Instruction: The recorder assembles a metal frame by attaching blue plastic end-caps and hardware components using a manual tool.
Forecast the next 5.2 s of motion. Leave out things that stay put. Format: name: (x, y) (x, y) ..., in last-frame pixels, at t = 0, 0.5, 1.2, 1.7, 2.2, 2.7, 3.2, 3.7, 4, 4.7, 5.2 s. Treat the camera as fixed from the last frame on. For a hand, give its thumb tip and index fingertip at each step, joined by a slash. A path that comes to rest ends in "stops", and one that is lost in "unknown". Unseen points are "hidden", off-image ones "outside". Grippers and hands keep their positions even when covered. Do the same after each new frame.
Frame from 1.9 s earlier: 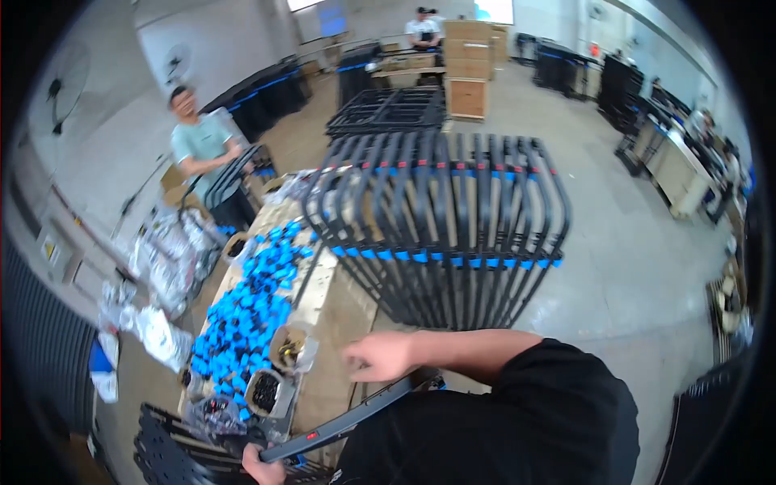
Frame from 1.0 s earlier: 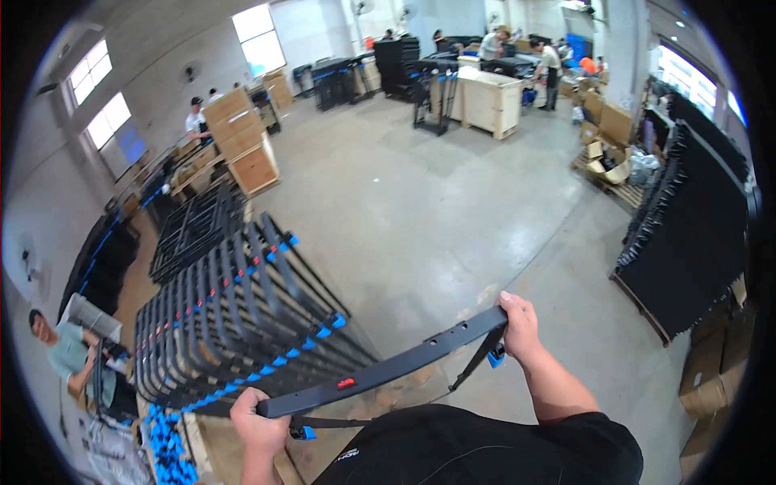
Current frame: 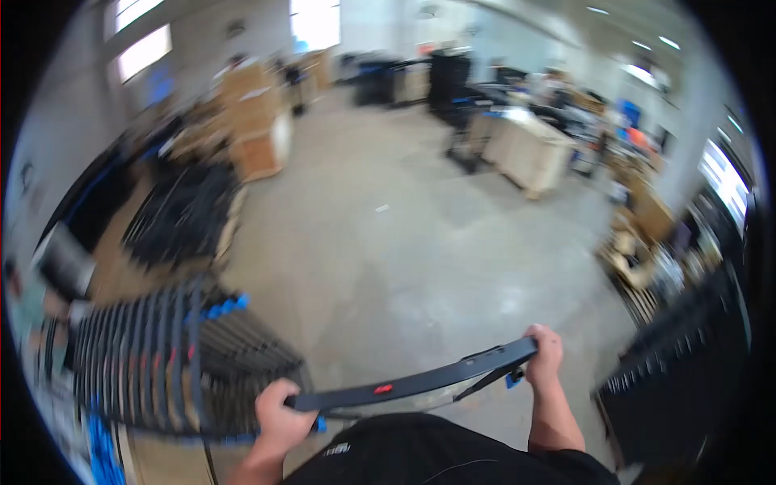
black metal frame with red insert and blue end-caps: (418, 383) (354, 336) (266, 370) (247, 367) (242, 359) (242, 359) (242, 359) hidden hidden hidden hidden
left hand: (313, 400)/(298, 399) (265, 393)/(254, 401) (252, 421)/(248, 425) (242, 414)/(222, 425) (402, 468)/(403, 475) outside outside outside unknown
right hand: (536, 330)/(529, 343) (369, 217)/(375, 234) (225, 270)/(233, 277) (220, 260)/(222, 266) (345, 349)/(347, 350) (322, 429)/(330, 422) outside outside outside outside outside

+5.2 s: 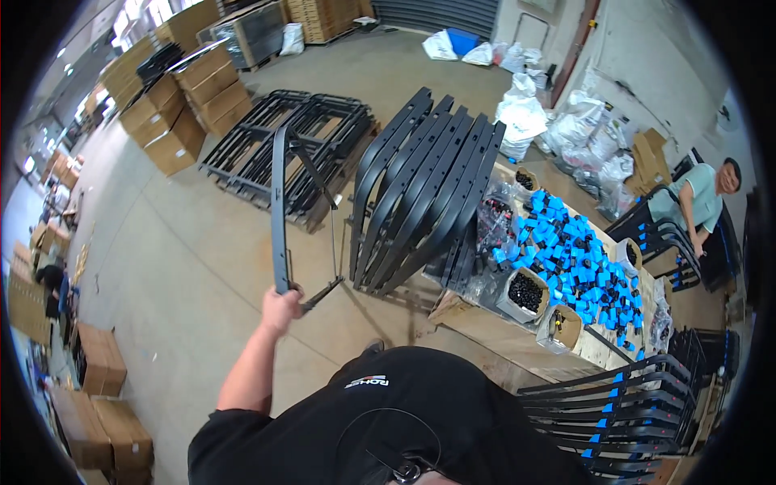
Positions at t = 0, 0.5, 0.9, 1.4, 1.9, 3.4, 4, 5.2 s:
black metal U-shaped frame: (279, 212) (345, 286) (366, 348) (458, 351) (498, 312) (512, 314) (524, 314) (553, 314)
left hand: (299, 293)/(300, 292) (414, 392)/(403, 378) (309, 358)/(313, 360) (423, 329)/(422, 342) (474, 272)/(471, 287) (549, 266)/(539, 266) (552, 266)/(542, 266) (558, 271)/(550, 273)
right hand: (463, 366)/(465, 367) (441, 384)/(446, 357) (472, 379)/(481, 370) (584, 402)/(594, 394) (593, 370)/(600, 361) (553, 384)/(551, 385) (544, 332)/(542, 324) (553, 324)/(550, 319)

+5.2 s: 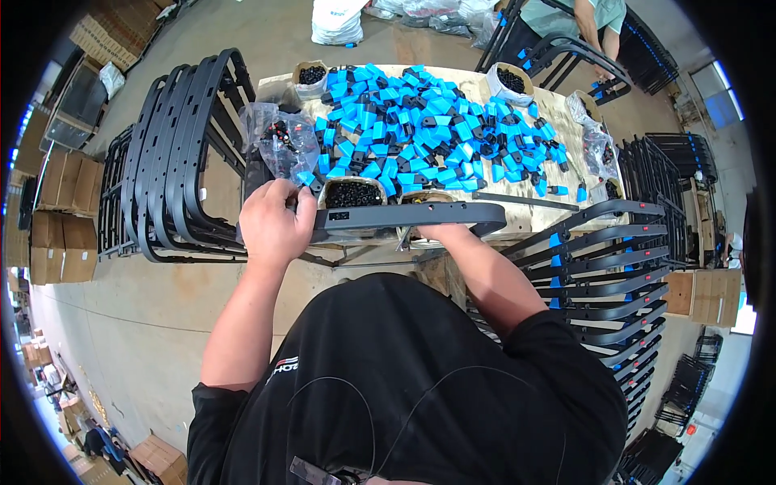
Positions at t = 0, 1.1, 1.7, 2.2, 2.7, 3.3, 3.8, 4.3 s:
black metal U-shaped frame: (388, 216) (395, 203) (392, 203) (370, 209) stops
handful of small black bolts: hidden (435, 247) (433, 252) (446, 262) (478, 295) (454, 294) (425, 269) (461, 282)
left hand: (304, 193)/(295, 201) (299, 199)/(294, 204) (301, 199)/(294, 205) (347, 258)/(343, 254) (364, 214)/(367, 203) (352, 202)/(354, 194) (404, 243)/(417, 243) (418, 276)/(440, 262)
right hand: (416, 216)/(414, 209) (438, 238)/(427, 238) (435, 251)/(431, 243) (448, 259)/(449, 251) (479, 285)/(481, 284) (457, 280)/(453, 282) (431, 248)/(417, 257) (460, 268)/(455, 266)

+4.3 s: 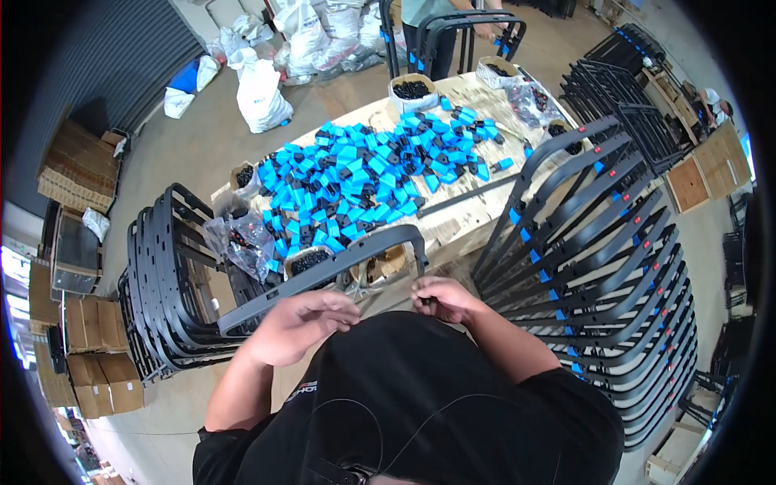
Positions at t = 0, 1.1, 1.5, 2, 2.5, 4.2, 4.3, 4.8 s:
blue and black plastic end-cap: hidden hidden (335, 305) (332, 315) (330, 322) (428, 287) (430, 283) (427, 275)
handful of small black bolts: (427, 301) (492, 324) (475, 307) (449, 314) (430, 312) (446, 268) stops
left hand: (334, 321)/(352, 301) (360, 189)/(338, 166) (326, 332)/(343, 287) (304, 283)/(304, 290) (329, 303)/(336, 314) (425, 287)/(427, 281) (429, 282)/(431, 275) (429, 280)/(427, 276)
right hand: (419, 289)/(415, 290) (489, 317)/(484, 318) (470, 298)/(465, 301) (443, 305)/(438, 308) (427, 300)/(418, 298) (437, 256)/(431, 258) stops

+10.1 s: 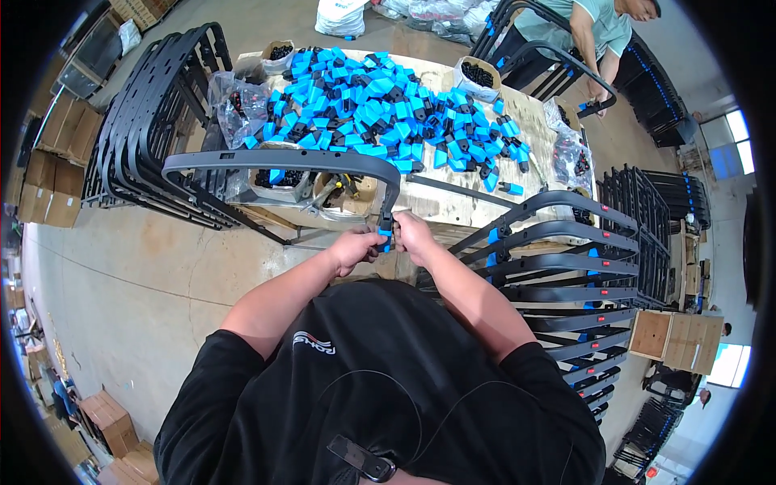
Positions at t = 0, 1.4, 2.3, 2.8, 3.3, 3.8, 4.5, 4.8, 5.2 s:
left hand: (383, 237)/(382, 239) (382, 237)/(382, 240) (382, 238)/(381, 240) (381, 237)/(380, 240) (380, 238)/(378, 240) (382, 248)/(384, 226) (380, 256)/(381, 244) (378, 247)/(379, 236) (379, 235)/(376, 228)
right hand: (396, 209)/(398, 226) (395, 213)/(394, 226) (396, 212)/(393, 224) (396, 211)/(392, 226) (396, 212)/(392, 227) (418, 209)/(386, 229) (409, 212)/(383, 228) (385, 231)/(380, 239) (387, 230)/(383, 238)

